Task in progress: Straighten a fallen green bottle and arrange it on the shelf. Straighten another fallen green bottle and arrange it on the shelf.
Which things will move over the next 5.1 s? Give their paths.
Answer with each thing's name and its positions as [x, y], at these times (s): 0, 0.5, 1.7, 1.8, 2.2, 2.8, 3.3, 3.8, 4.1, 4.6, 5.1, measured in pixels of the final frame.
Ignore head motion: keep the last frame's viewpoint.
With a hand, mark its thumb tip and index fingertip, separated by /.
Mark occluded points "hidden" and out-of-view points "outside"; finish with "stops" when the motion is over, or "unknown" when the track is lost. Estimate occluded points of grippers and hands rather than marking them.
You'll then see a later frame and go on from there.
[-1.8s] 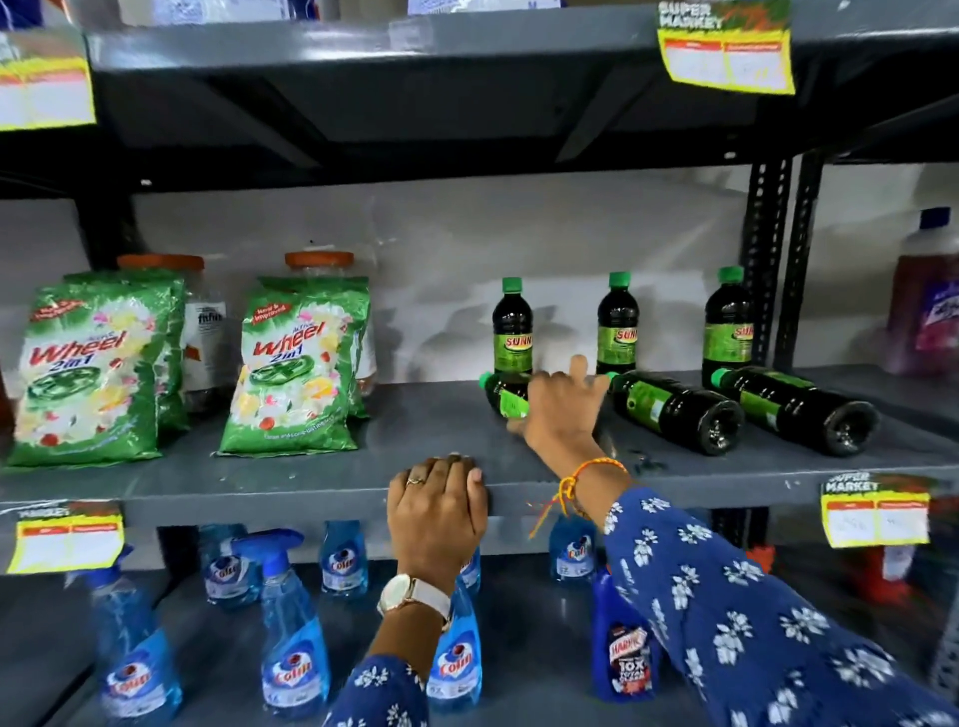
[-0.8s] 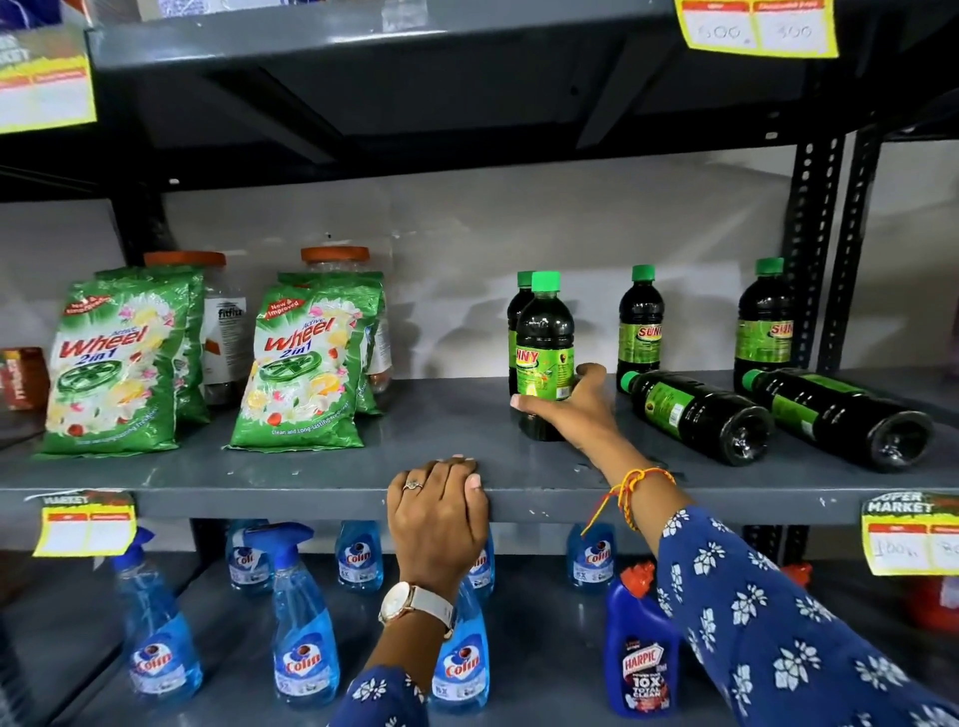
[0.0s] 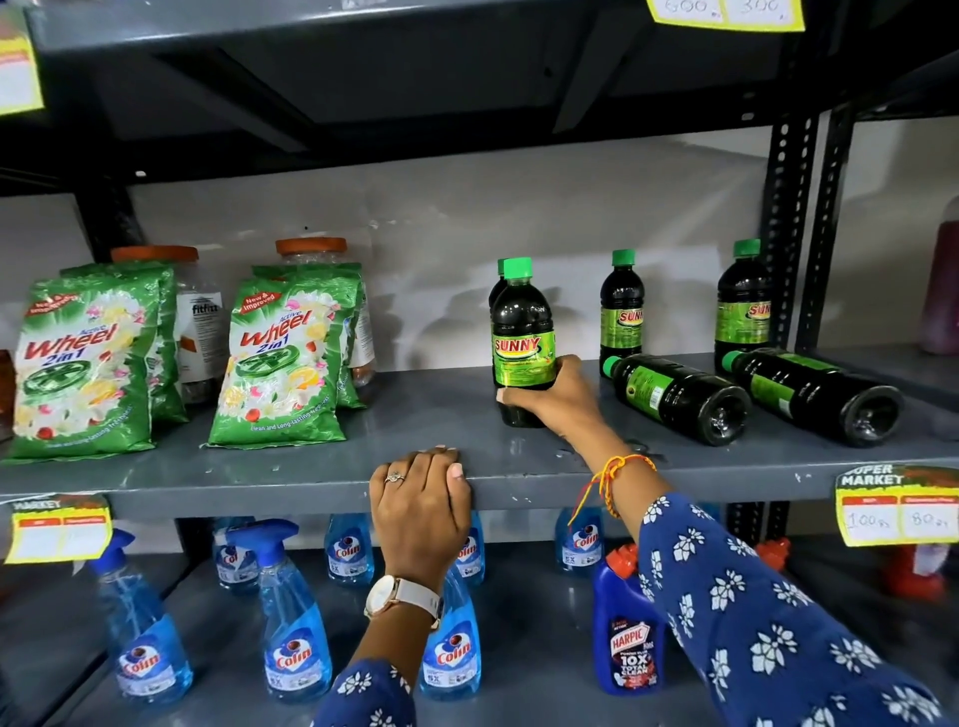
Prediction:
dark green Sunny bottle: [523, 348] [523, 348] [524, 370] stops
dark green Sunny bottle: [677, 397] [677, 397] [677, 397] [677, 397] [662, 394] [659, 349] stops
left hand: [448, 461]/[447, 461] [449, 462]/[450, 470] [452, 466]/[453, 471] [447, 466]/[447, 458] [660, 462]/[637, 445] [653, 457]/[628, 466] [652, 456]/[629, 452] stops
right hand: [500, 394]/[538, 369] [505, 399]/[533, 376] [504, 434]/[535, 403] [519, 407]/[570, 371] [632, 371]/[668, 344] [638, 374]/[672, 353] [638, 395]/[674, 361] [644, 390]/[692, 339] [638, 392]/[687, 364] [640, 390]/[679, 364] [644, 401]/[681, 367]

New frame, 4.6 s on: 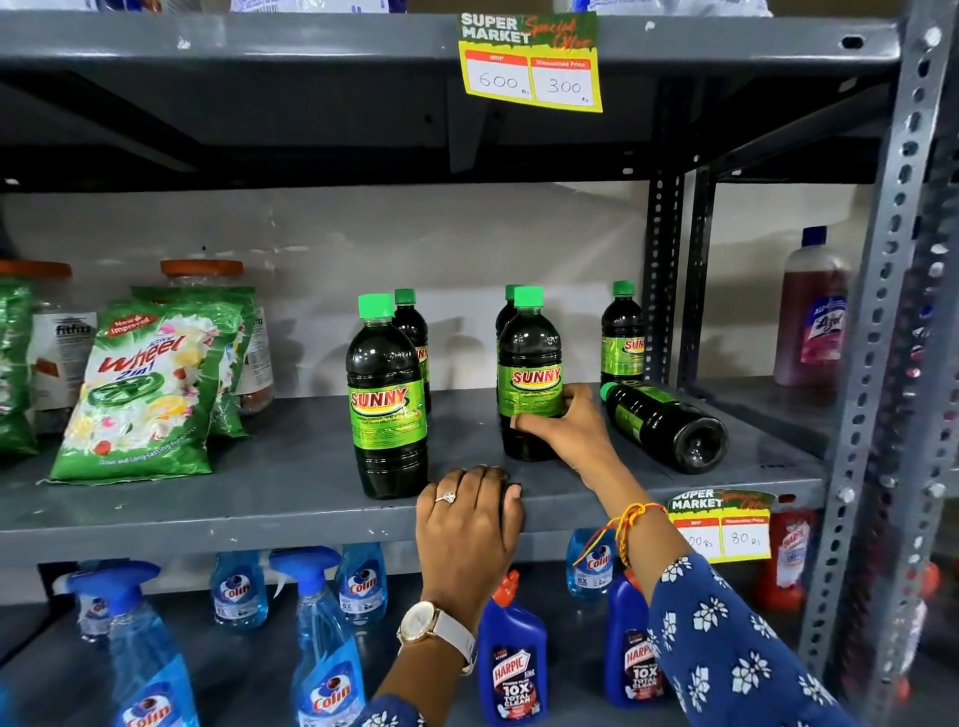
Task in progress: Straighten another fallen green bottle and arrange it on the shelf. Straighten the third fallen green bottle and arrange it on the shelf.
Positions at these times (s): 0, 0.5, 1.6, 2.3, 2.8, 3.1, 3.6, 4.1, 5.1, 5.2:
dark green Sunny bottle: [530, 381] [532, 382] [544, 397] [553, 401] stops
dark green Sunny bottle: [664, 426] [664, 426] [664, 426] [664, 426] [679, 413] [680, 385] [675, 377] [668, 377] stops
left hand: [507, 484]/[495, 478] [509, 483]/[495, 482] [508, 488]/[491, 489] [640, 499]/[629, 476] [646, 481]/[631, 492] [641, 490]/[626, 493] [641, 484]/[627, 484] [646, 486]/[630, 485] stops
right hand: [509, 420]/[550, 395] [510, 430]/[547, 398] [523, 451]/[562, 418] [672, 361]/[693, 382] [664, 395]/[695, 412] [666, 416]/[676, 392] [663, 407]/[684, 385] [657, 435]/[670, 393] [648, 428]/[655, 390] [645, 432]/[662, 390]

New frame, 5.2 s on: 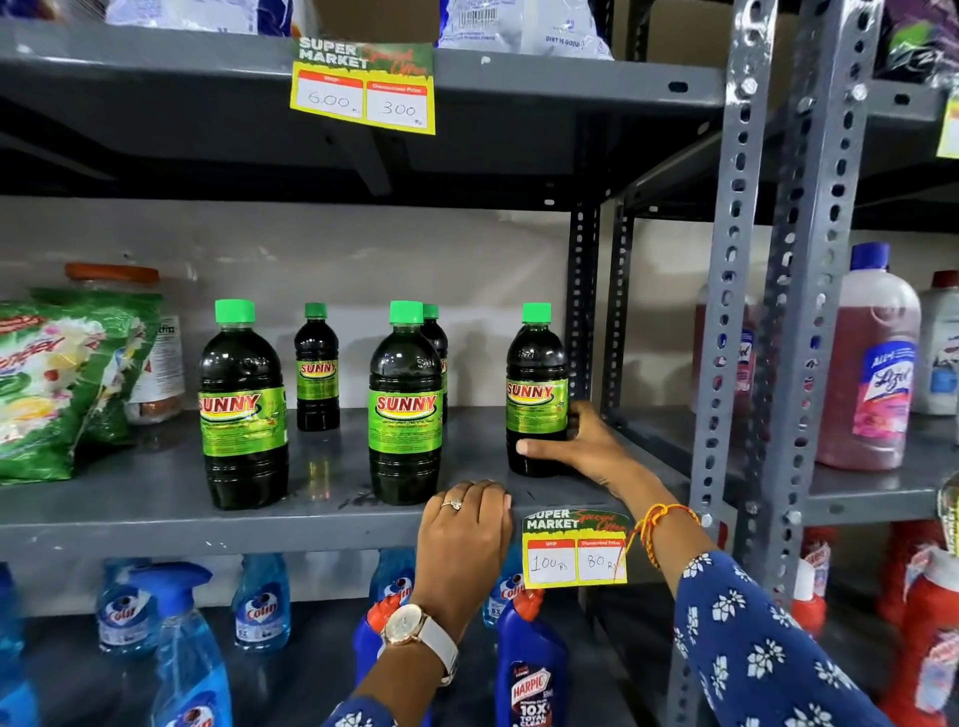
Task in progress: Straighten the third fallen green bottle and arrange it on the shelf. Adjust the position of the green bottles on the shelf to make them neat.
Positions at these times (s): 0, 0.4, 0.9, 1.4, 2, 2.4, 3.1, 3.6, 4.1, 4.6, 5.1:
dark green Sunny bottle: [536, 396] [535, 396] [537, 396] [553, 406] stops
left hand: [504, 505]/[494, 502] [500, 509]/[492, 500] [501, 503]/[494, 500] [500, 506]/[495, 509] [494, 519]/[491, 514] [493, 492]/[489, 487] [282, 463]/[221, 444] [277, 474]/[251, 446] [281, 471]/[242, 455] [292, 484]/[210, 421] [445, 472]/[388, 431]
right hand: [517, 451]/[549, 411] [522, 455]/[544, 413] [519, 449]/[541, 413] [538, 469]/[548, 437] [544, 468]/[554, 439] [555, 430]/[605, 399] [370, 503]/[389, 445] [374, 494]/[400, 452] [379, 494]/[402, 452] [558, 426]/[615, 355] [562, 484]/[562, 440]

